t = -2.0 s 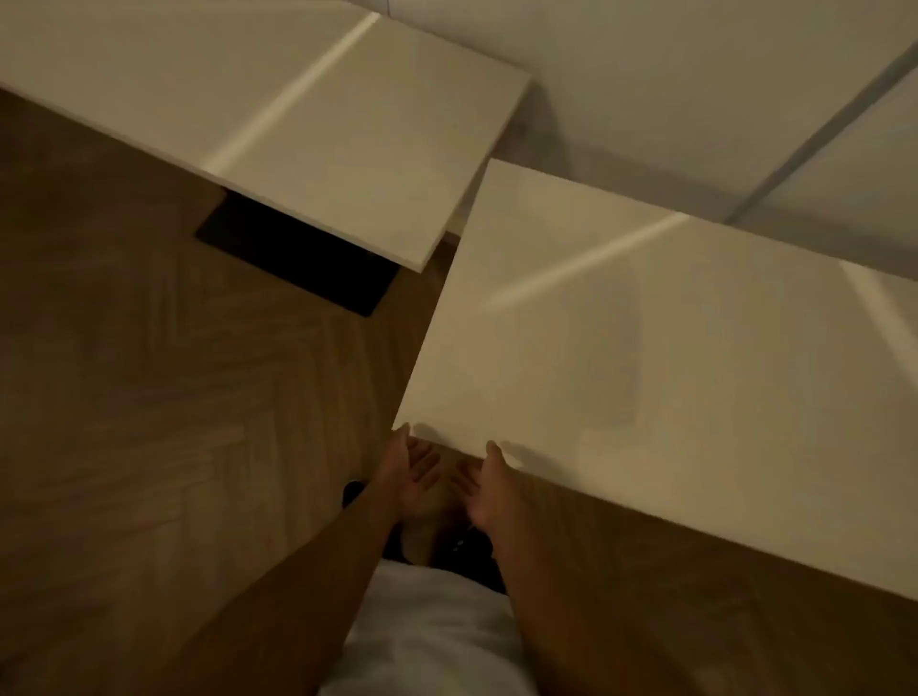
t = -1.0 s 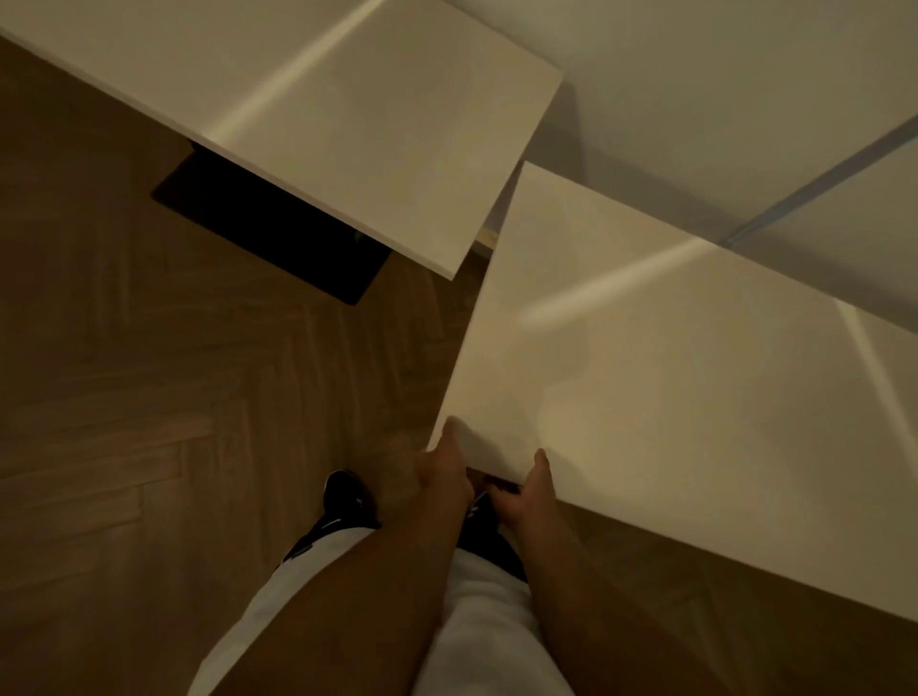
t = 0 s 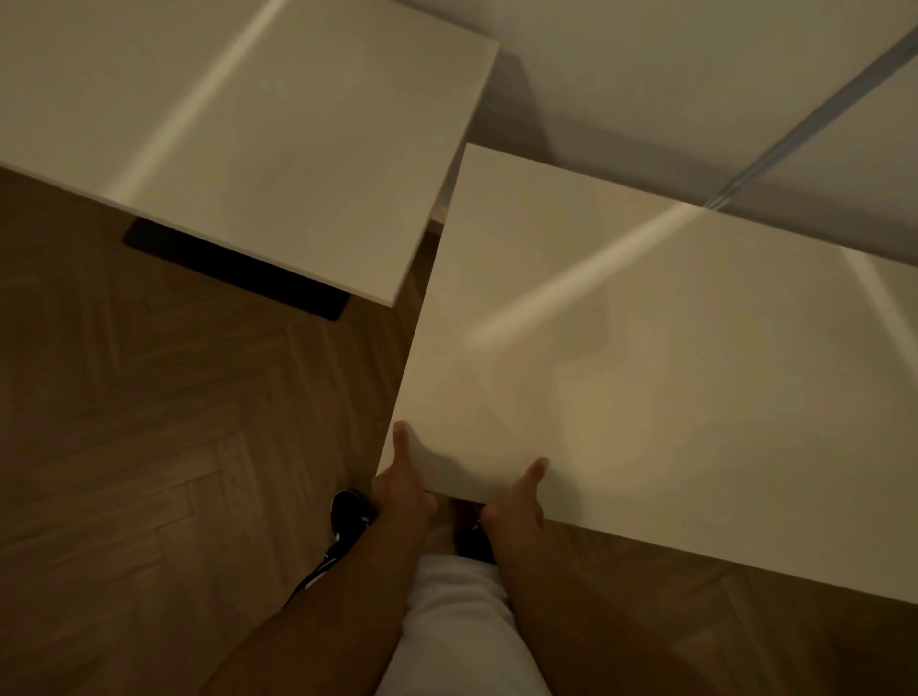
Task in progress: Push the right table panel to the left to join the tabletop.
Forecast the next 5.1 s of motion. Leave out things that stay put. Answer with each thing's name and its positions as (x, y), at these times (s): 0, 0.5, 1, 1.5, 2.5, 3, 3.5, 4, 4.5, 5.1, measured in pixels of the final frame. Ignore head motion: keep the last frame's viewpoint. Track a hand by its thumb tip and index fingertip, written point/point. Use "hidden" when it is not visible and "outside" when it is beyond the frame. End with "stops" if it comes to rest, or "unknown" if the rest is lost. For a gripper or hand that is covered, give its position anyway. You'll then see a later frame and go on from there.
white rectangular table with black base: (681, 373) (678, 360) (675, 346) (679, 349) (768, 395) (789, 401) (753, 383) (751, 375) (746, 363) (753, 360)
left hand: (440, 404)/(432, 439) (408, 400)/(413, 418) (403, 372)/(410, 403) (410, 376)/(421, 401) (546, 485)/(534, 416) (593, 504)/(577, 436) (584, 510)/(597, 445) (582, 500)/(609, 424) (575, 474)/(596, 411) (560, 470)/(592, 400)
right hand: (560, 456)/(519, 504) (537, 429)/(504, 488) (541, 413)/(494, 466) (535, 416)/(506, 475) (564, 494)/(596, 439) (596, 508)/(630, 453) (580, 507)/(615, 453) (595, 494)/(631, 429) (604, 483)/(627, 412) (594, 479)/(617, 400)

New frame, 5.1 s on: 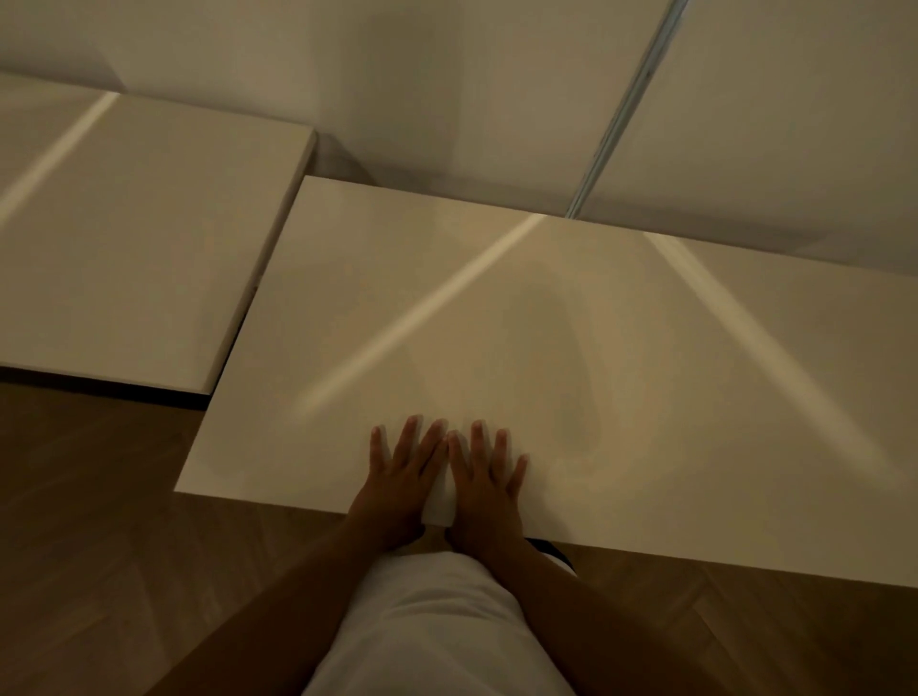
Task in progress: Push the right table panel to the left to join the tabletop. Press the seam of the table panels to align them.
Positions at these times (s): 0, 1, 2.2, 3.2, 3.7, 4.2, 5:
white rectangular table with black base: (567, 373) (600, 384) (622, 380) (615, 363) (611, 348) (604, 350) (578, 374)
left hand: (407, 534)/(434, 447) (518, 579)/(544, 494) (673, 556)/(656, 472) (682, 551)/(667, 473) (689, 539)/(668, 465) (694, 540)/(670, 463) (697, 474)/(669, 427)
right hand: (448, 535)/(458, 442) (542, 575)/(614, 506) (659, 556)/(678, 482) (688, 546)/(694, 482) (698, 533)/(704, 471) (701, 539)/(705, 468) (708, 475)/(707, 442)

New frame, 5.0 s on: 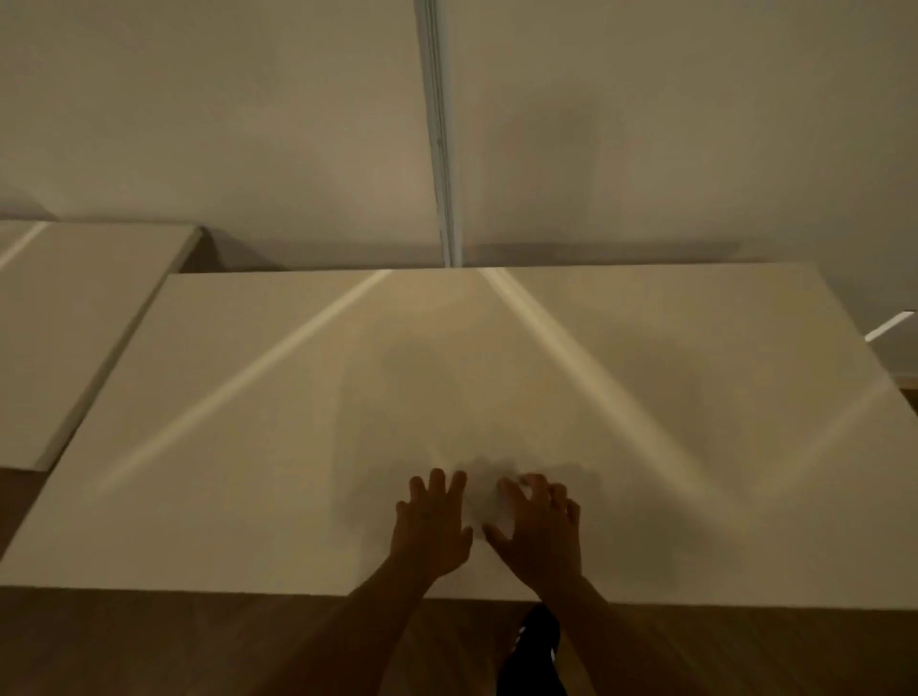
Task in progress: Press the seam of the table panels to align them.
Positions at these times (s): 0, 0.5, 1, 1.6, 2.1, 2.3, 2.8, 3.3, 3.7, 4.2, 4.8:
white rectangular table with black base: (466, 416) (466, 416) (466, 416) (446, 400) (442, 403) (441, 400) (442, 403) (441, 403) (443, 392) (442, 385) (437, 376)
left hand: (475, 525)/(458, 475) (455, 319)/(436, 296) (420, 269)/(410, 252) (428, 272)/(416, 281) (439, 267)/(422, 278) (441, 262)/(426, 274) (440, 259)/(426, 272) (437, 255)/(422, 272) (434, 252)/(416, 267) (434, 248)/(418, 262) (438, 238)/(428, 250)
right hand: (486, 527)/(505, 489) (472, 319)/(487, 302) (439, 267)/(457, 253) (441, 259)/(450, 279) (447, 258)/(451, 280) (450, 255)/(453, 275) (452, 254)/(454, 277) (450, 253)/(452, 272) (445, 246)/(449, 265) (446, 246)/(451, 265) (449, 235)/(452, 255)

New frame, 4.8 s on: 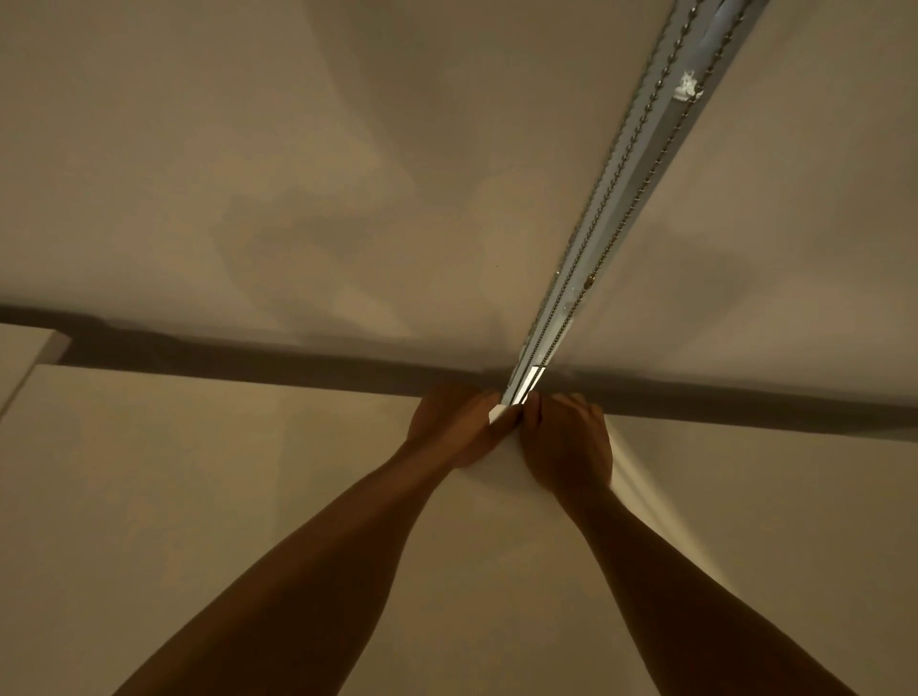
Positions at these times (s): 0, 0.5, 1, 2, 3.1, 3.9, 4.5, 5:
white rectangular table with black base: (480, 574) (481, 597) (422, 674) outside outside outside outside outside
left hand: (522, 406)/(493, 409) (481, 401)/(474, 392) (396, 587)/(383, 518) outside outside outside outside outside
right hand: (538, 394)/(537, 423) (532, 406)/(538, 416) (460, 569)/(475, 512) outside outside outside outside outside

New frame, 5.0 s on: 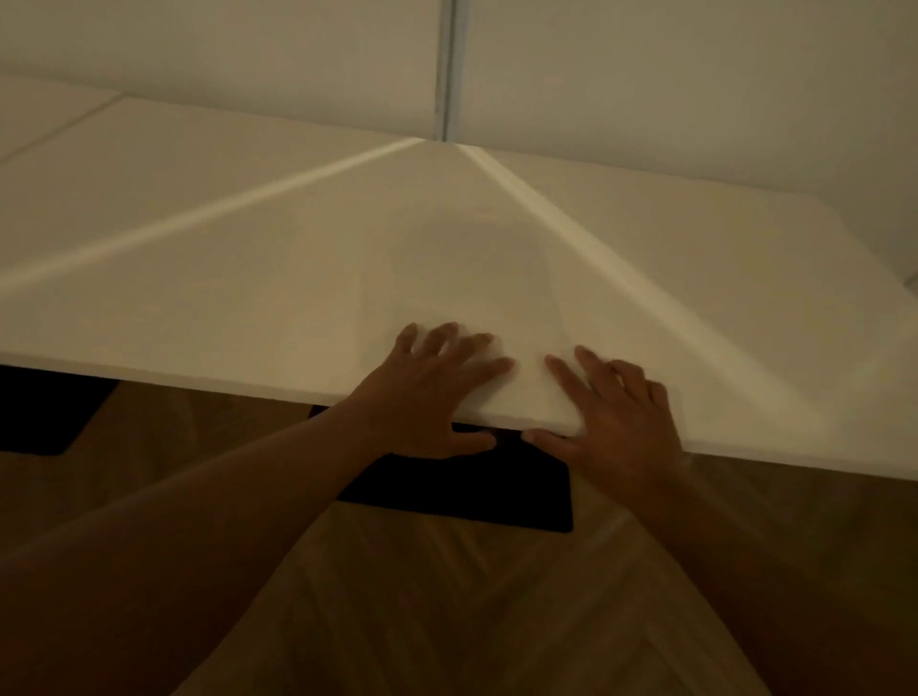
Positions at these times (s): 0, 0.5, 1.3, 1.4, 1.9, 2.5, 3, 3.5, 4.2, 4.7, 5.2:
white rectangular table with black base: (452, 265) (524, 269) (525, 274) (520, 276) (512, 264) (516, 269) (438, 260) (252, 240) (127, 236) (139, 230) (120, 224)
left hand: (494, 439)/(506, 355) (611, 424)/(575, 332) (611, 416)/(583, 330) (624, 411)/(590, 327) (623, 405)/(589, 325) (628, 408)/(592, 327) (584, 411)/(565, 337) (81, 369)/(108, 287) (18, 348)/(20, 260) (16, 346)/(22, 259) (13, 341)/(19, 259)
right hand: (526, 430)/(554, 360) (614, 429)/(616, 354) (613, 426)/(615, 353) (618, 421)/(620, 344) (617, 418)/(622, 355) (619, 417)/(624, 348) (559, 415)/(590, 344) (95, 367)/(116, 325) outside outside outside

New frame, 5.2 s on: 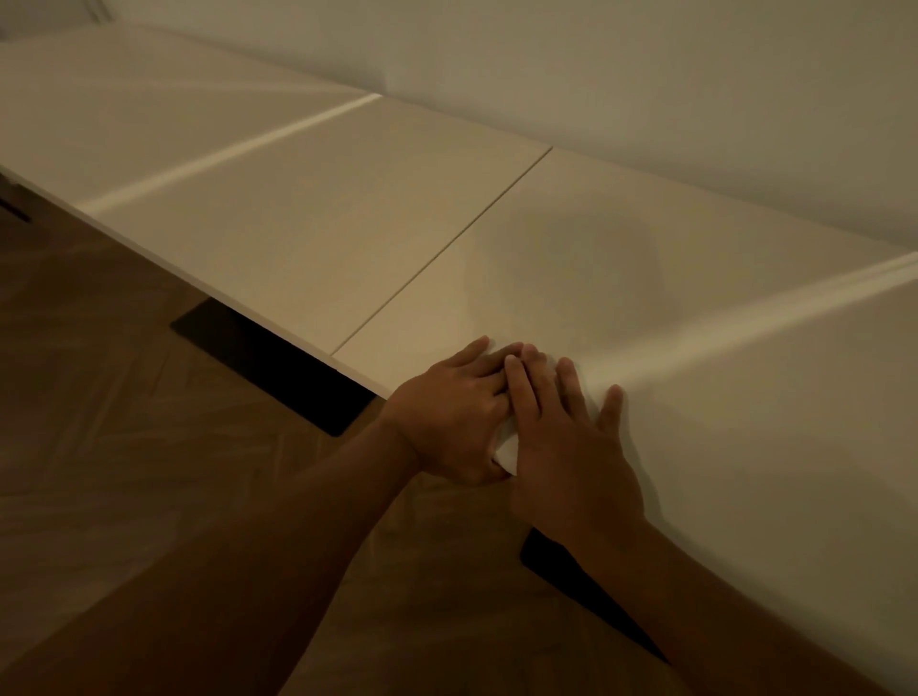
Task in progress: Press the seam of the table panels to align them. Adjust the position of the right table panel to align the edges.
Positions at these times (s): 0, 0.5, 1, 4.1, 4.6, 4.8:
white rectangular table with black base: (732, 395) (856, 461) outside hidden outside outside
left hand: (524, 468)/(539, 367) (554, 500)/(564, 368) outside unknown
right hand: (496, 459)/(519, 351) (535, 505)/(564, 394) outside unknown

